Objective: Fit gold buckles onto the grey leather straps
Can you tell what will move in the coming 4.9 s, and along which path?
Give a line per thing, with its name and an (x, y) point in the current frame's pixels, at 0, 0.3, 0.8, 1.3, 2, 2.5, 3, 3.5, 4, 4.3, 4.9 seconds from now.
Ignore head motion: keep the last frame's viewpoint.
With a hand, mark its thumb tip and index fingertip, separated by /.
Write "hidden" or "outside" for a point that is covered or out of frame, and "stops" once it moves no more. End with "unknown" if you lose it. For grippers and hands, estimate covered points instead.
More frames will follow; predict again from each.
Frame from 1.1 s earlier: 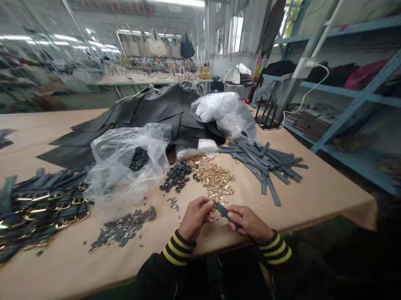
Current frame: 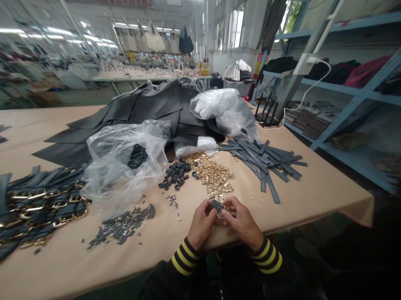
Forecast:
grey leather strap: (218, 207) (217, 207) (217, 208) (216, 209) (213, 208) (218, 220) (214, 218) (210, 211) (210, 203) (216, 200) (224, 196)
gold buckle: (221, 211) (218, 211) (219, 215) (219, 212) (219, 209) (215, 212) (208, 213) (199, 207) (199, 203) (201, 204) (204, 205)
dark leather keeper loop: (195, 175) (195, 175) (195, 175) (195, 175) (195, 175) (195, 175) (195, 175) (192, 174) (211, 201) stops
left hand: (219, 208)/(219, 207) (217, 207)/(217, 210) (213, 202)/(213, 206) (220, 211)/(219, 212) (218, 209)/(216, 211) (215, 218)/(215, 212) (210, 215)/(203, 215) (205, 208)/(200, 208) (202, 204)/(200, 205) (205, 205)/(201, 206) (208, 205)/(204, 208)
right hand: (222, 211)/(223, 206) (223, 212)/(221, 211) (222, 213)/(223, 215) (223, 212)/(224, 214) (217, 213)/(222, 215) (217, 216)/(220, 220) (215, 211)/(215, 216) (196, 174)/(193, 175) (213, 203)/(214, 203) (213, 202)/(214, 203) (216, 203)/(214, 202)

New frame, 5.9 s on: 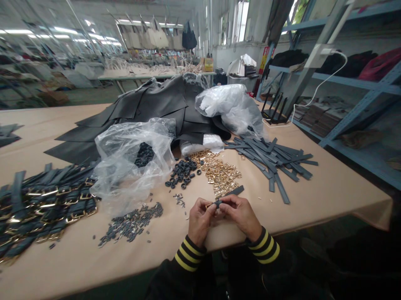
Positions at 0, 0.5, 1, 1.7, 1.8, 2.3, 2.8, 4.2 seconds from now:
grey leather strap: (231, 194) (229, 194) (235, 196) (232, 209) (231, 211) (229, 212) (231, 210) (223, 211)
dark leather keeper loop: (218, 203) (217, 204) (222, 207) (226, 210) (226, 211) (225, 211) (226, 209) (221, 211)
left hand: (215, 205)/(212, 207) (214, 205)/(213, 207) (217, 207)/(220, 209) (221, 209)/(220, 207) (222, 210)/(220, 209) (222, 209)/(219, 209) (224, 209)/(220, 208) (225, 211)/(222, 211)
right hand: (221, 205)/(219, 202) (221, 209)/(221, 208) (222, 212)/(221, 211) (234, 212)/(235, 212) (232, 215)/(236, 221) (230, 214)/(231, 219) (227, 214)/(234, 217) (230, 213)/(229, 216)

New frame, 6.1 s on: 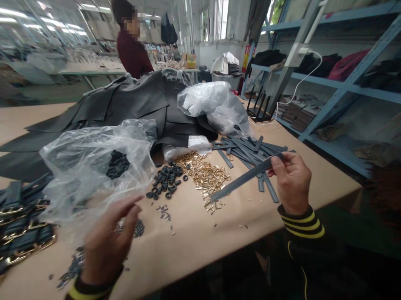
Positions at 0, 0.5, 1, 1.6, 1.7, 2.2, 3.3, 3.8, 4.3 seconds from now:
grey leather strap: (247, 176) (212, 235) (215, 233) (229, 237) (227, 234) (218, 224) (216, 212) (209, 205) (213, 211)
dark leather keeper loop: hidden hidden hidden hidden hidden hidden (190, 196) (197, 202) (200, 196)
left hand: (140, 206)/(140, 194) (218, 220)/(220, 229) (219, 222)/(225, 228) (207, 211)/(204, 216) (208, 211)/(207, 218) (212, 221)/(217, 223) (189, 199)/(188, 200) (198, 207)/(194, 205) (202, 214)/(204, 213)
right hand: (271, 160)/(275, 158) (228, 194)/(224, 199) (221, 208)/(217, 207) (213, 223)/(215, 221) (213, 223)/(214, 222) (215, 227)/(218, 226) (215, 213)/(214, 219) (202, 209)/(199, 210) (205, 218)/(204, 217)

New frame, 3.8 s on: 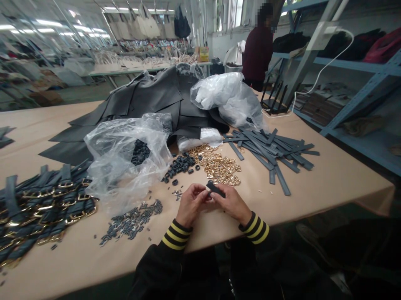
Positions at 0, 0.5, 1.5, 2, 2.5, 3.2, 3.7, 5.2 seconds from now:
grey leather strap: (219, 192) (223, 197) (222, 202) (223, 204) (220, 207) (238, 195) (244, 212) (230, 210)
gold buckle: hidden hidden hidden hidden hidden (218, 194) (224, 196) (228, 208)
left hand: (209, 193)/(205, 191) (213, 198)/(214, 198) (214, 200)/(213, 198) (217, 201)/(220, 196) (226, 208)/(226, 207) (219, 194)/(220, 196) (224, 199)/(225, 200) (225, 206)/(224, 205)
right hand: (212, 195)/(210, 195) (215, 202)/(214, 202) (222, 201)/(224, 211) (224, 204)/(229, 215) (221, 203)/(220, 204) (238, 197)/(236, 197) (230, 198)/(226, 201) (234, 212)/(229, 214)

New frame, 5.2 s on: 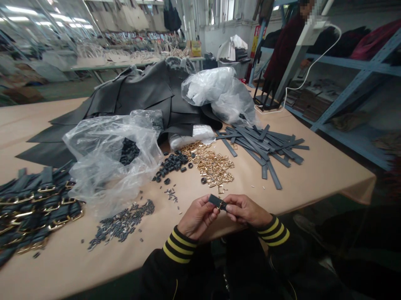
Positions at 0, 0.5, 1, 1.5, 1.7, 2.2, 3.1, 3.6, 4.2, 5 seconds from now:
grey leather strap: (222, 207) (220, 202) (217, 203) (218, 203) (216, 204) (218, 205) (218, 204) (221, 213) (225, 215) (210, 202)
gold buckle: (221, 205) (220, 206) (218, 206) (218, 206) (217, 207) (220, 208) (220, 205) (220, 209) (213, 211) (195, 205)
left hand: (218, 203)/(217, 202) (220, 203)/(219, 202) (218, 200)/(216, 206) (217, 200)/(215, 207) (218, 201)/(215, 207) (220, 205)/(215, 207) (219, 206)/(218, 204) (220, 213)/(218, 208) (218, 215)/(213, 217) (204, 204)/(201, 209)
right hand: (227, 208)/(222, 211) (222, 203)/(223, 209) (218, 207)/(220, 212) (221, 207)/(220, 203) (221, 209)/(221, 212) (223, 208)/(223, 209) (220, 207)/(225, 211) (223, 212)/(223, 214) (221, 223)/(220, 219) (205, 191)/(205, 193)

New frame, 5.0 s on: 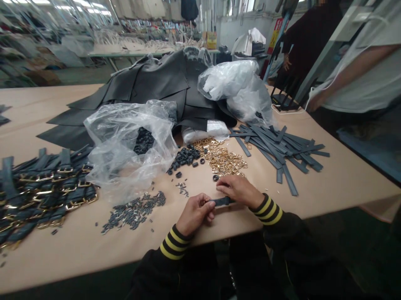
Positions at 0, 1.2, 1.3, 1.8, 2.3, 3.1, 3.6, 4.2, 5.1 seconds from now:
grey leather strap: (222, 201) (230, 190) (230, 191) (229, 191) (226, 187) (225, 185) (225, 185) (227, 188) (224, 188)
dark leather keeper loop: (216, 178) (221, 198) (221, 198) (218, 214) (217, 213) (215, 194) (216, 196) (213, 200) (212, 200)
right hand: (217, 189)/(217, 191) (224, 198)/(221, 197) (225, 198)/(221, 197) (227, 195)/(223, 194) (219, 218)/(216, 216) (218, 199)/(219, 196) (219, 198)/(221, 199) (215, 203)/(215, 201) (215, 205)/(213, 204)

